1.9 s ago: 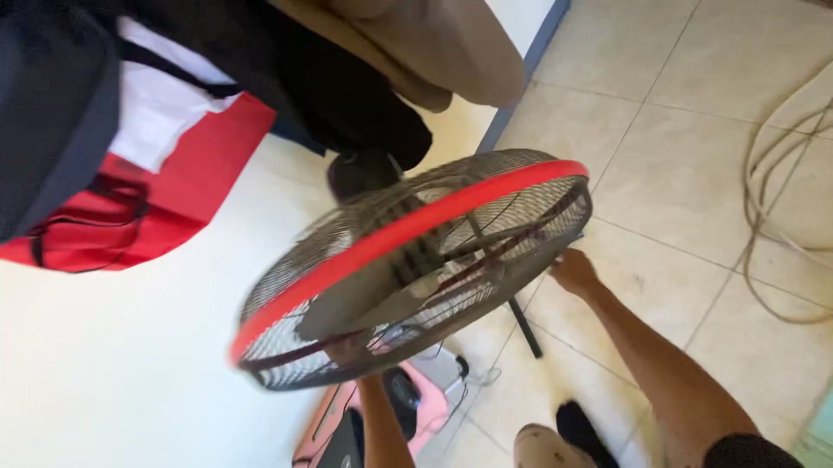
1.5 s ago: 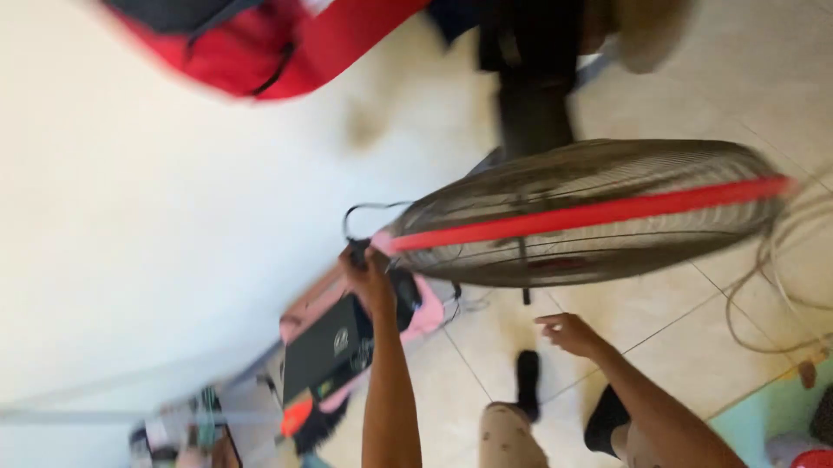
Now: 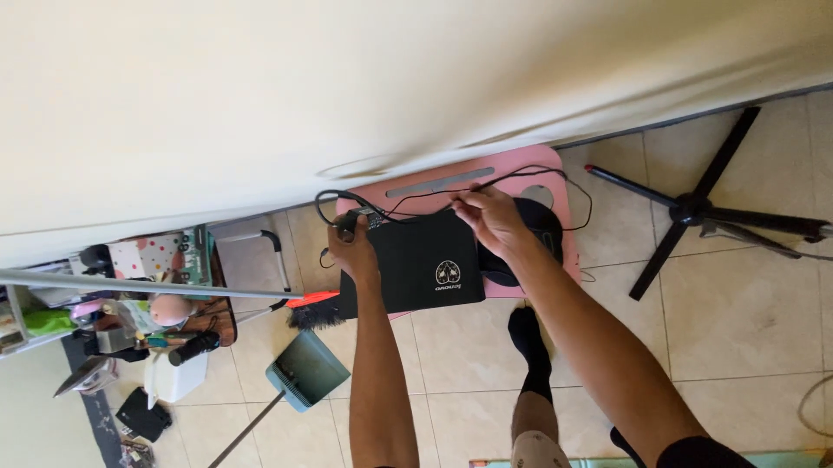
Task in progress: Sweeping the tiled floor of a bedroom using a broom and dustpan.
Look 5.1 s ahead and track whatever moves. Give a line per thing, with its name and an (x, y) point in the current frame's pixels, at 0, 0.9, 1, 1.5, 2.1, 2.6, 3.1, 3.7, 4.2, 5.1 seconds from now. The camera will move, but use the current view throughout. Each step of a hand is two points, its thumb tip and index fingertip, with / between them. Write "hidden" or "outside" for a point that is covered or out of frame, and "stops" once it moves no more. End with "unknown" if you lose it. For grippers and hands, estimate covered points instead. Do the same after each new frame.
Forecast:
black laptop charger with cable: (359, 221) (380, 212) (384, 213) (404, 207) stops
orange broom with black bristles: (169, 287) (169, 287) (169, 287) (169, 287) (169, 287) (169, 287) (169, 287) (167, 306) (274, 436) outside
teal long-handled dustpan: (299, 376) (299, 376) (299, 376) (299, 376) (299, 376) (299, 376) (299, 376) (299, 376) (301, 378) (335, 369)
left hand: (364, 217)/(350, 216) (363, 213)/(361, 218) (366, 213)/(364, 218) (380, 226)/(372, 225) (314, 428)/(306, 411) outside outside outside outside outside
right hand: (465, 193)/(468, 192) (445, 181)/(440, 183) (454, 186)/(449, 187) (543, 254)/(537, 246) (562, 374)/(553, 356) (395, 406)/(388, 388) (123, 335)/(143, 300) (104, 262)/(122, 263) (259, 465)/outside outside

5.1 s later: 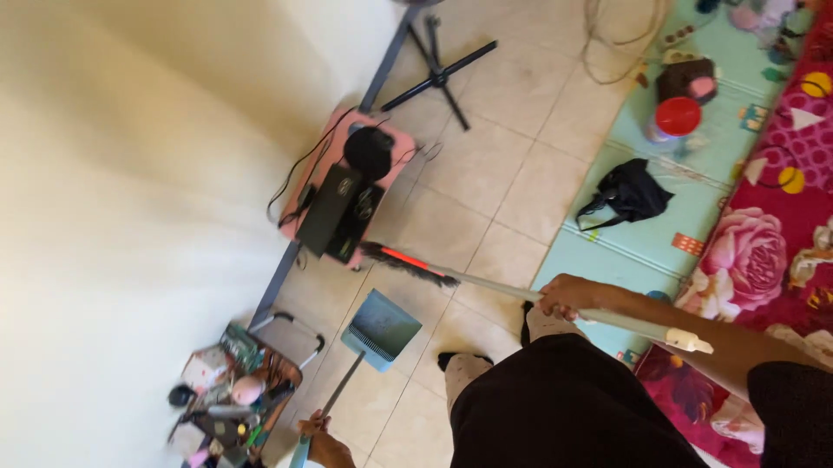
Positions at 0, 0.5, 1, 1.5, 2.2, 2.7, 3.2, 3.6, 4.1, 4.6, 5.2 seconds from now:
orange broom with black bristles: (508, 290) (582, 227) (617, 153) (633, 80) (623, 72) (632, 91) (568, 86) (604, 92) (577, 63) (589, 99) (617, 23)
teal long-handled dustpan: (375, 337) (422, 266) (456, 204) (466, 173) (480, 160) (479, 152) (462, 163) (457, 165) (453, 168) (454, 171) (468, 189)
left hand: (296, 417)/(314, 417) (366, 296)/(363, 292) (402, 187)/(414, 196) (433, 126)/(446, 140) (453, 93)/(464, 108) (441, 91)/(452, 105) (421, 102)/(433, 116) (412, 115)/(423, 125) (413, 119)/(426, 128) (424, 146)/(442, 154) (441, 167)/(461, 170)
right hand: (538, 304)/(539, 308) (619, 252)/(616, 256) (641, 180)/(640, 187) (650, 79)/(651, 81) (643, 69)/(642, 75) (644, 101)/(641, 104) (574, 72)/(576, 76) (614, 92)/(613, 95) (594, 49)/(595, 55) (640, 54)/(643, 60) outside/(664, 8)

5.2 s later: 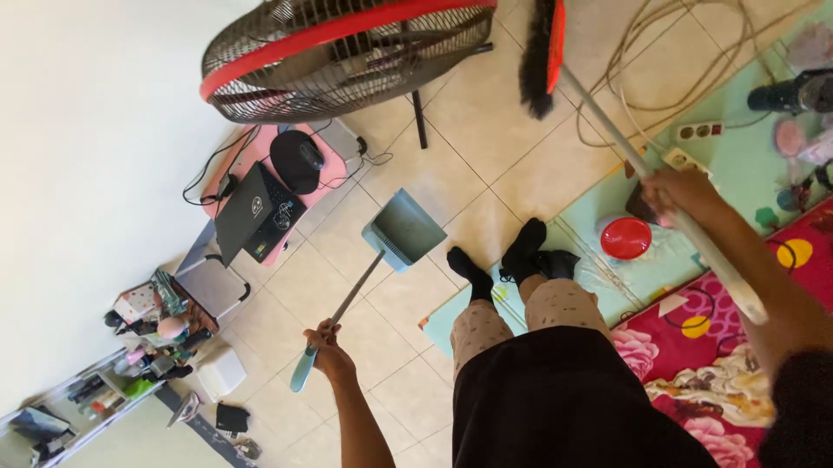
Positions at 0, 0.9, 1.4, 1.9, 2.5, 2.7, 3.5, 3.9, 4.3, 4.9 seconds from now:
orange broom with black bristles: (618, 137) (586, 185) (479, 223) (425, 215) (492, 233) (475, 250) (563, 194) (533, 178) (648, 85) (664, 105)
teal long-handled dustpan: (397, 237) (384, 241) (342, 278) (325, 312) (332, 305) (331, 303) (358, 287) (399, 229) (445, 185) (484, 142)
left hand: (301, 331)/(323, 333) (302, 345)/(324, 343) (285, 371)/(306, 369) (285, 397)/(304, 395) (285, 391)/(304, 389) (283, 394)/(301, 393) (285, 377)/(304, 379) (308, 333)/(331, 332) (335, 295)/(359, 298) (377, 224)/(399, 229)
right hand: (644, 185)/(642, 192) (630, 226)/(627, 230) (512, 266)/(512, 243) (460, 256)/(464, 238) (533, 288)/(531, 269) (514, 296)/(522, 302) (593, 233)/(594, 242) (568, 208)/(570, 215) (664, 125)/(670, 136) (690, 144)/(690, 153)

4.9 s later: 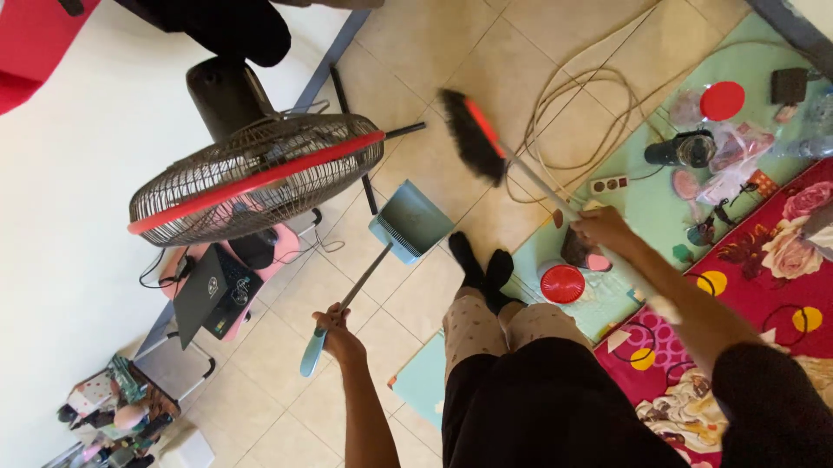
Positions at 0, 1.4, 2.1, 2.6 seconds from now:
orange broom with black bristles: (547, 191) (514, 39) (571, 53) (561, 93)
teal long-handled dustpan: (405, 229) (409, 185) (419, 178) (420, 179)
left hand: (312, 313)/(333, 315) (357, 241)/(355, 240) (372, 215)/(367, 218) (419, 224)/(420, 225)
right hand: (571, 222)/(573, 229) (531, 71)/(532, 82) (598, 81)/(596, 86) (587, 123)/(581, 129)

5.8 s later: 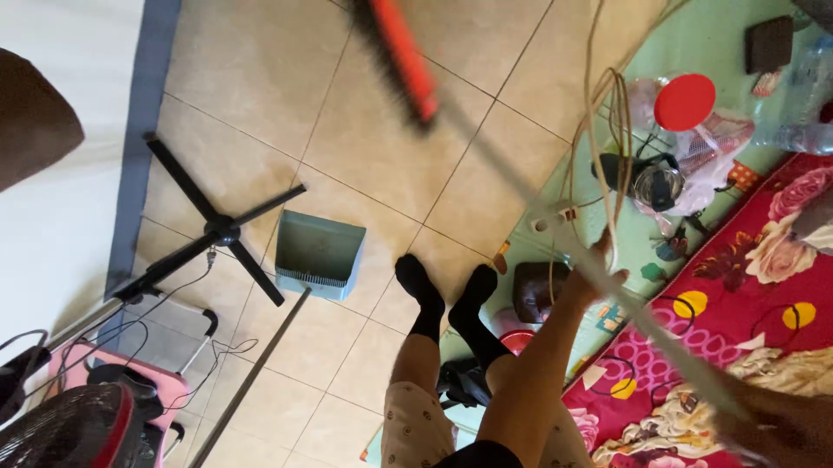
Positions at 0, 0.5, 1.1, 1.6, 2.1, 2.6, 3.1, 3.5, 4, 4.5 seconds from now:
orange broom with black bristles: (540, 211) (582, 151) (333, 196) (384, 111) (388, 58) outside outside outside outside outside
coiled beige extension cord: (609, 156) (609, 160) (595, 146) (541, 133) (504, 133) stops
left hand: (627, 271)/(606, 220) (626, 273)/(603, 221) (627, 256)/(609, 203) (562, 225)/(542, 201) (464, 227)/(460, 216) (355, 242)/(356, 230) (329, 291)/(327, 279) (359, 319)/(356, 303) (350, 323)/(345, 303) (334, 351)/(330, 332)
right hand: (727, 406)/(712, 386) (745, 293)/(736, 291) (382, 226)/(390, 238) (488, 182)/(478, 194) (455, 117)/(449, 126) (517, 123)/(525, 82) outside (489, 28)/outside (473, 8)/outside (532, 114)/(528, 63)

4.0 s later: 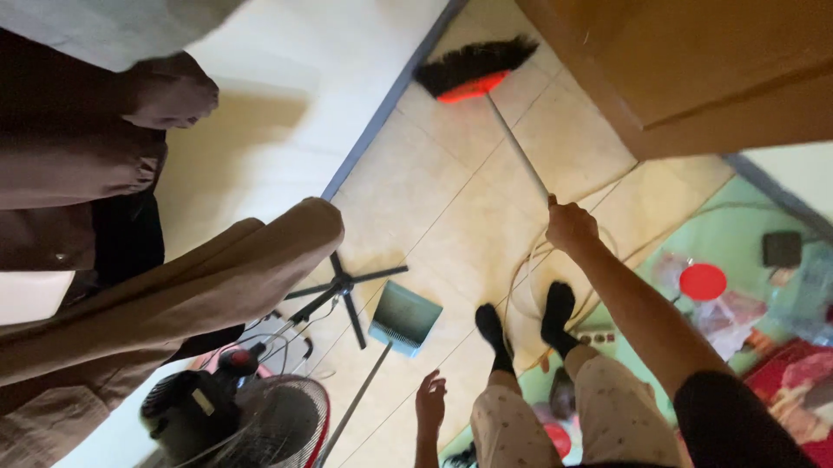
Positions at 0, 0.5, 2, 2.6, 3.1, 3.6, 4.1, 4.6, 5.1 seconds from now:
orange broom with black bristles: (523, 156) (553, 220) (540, 232) (591, 239) (601, 261) (567, 282) (545, 307) (529, 287) (552, 295)
brown wooden door: (690, 72) (690, 72) (690, 72) (716, 1) outside (657, 27) (633, 65) (622, 81) (644, 98)
left hand: (443, 382)/(441, 367) (428, 398)/(426, 384) (464, 276)/(468, 261) outside outside outside (768, 201)/(792, 165) (757, 207)/(781, 170) (823, 204)/outside
right hand: (560, 221)/(557, 196) (585, 294)/(586, 267) (553, 260)/(556, 272) (598, 268)/(600, 280) (608, 305)/(602, 311) (572, 322)/(571, 334) (547, 347)/(545, 355) (536, 309)/(535, 326) (554, 332)/(555, 344)

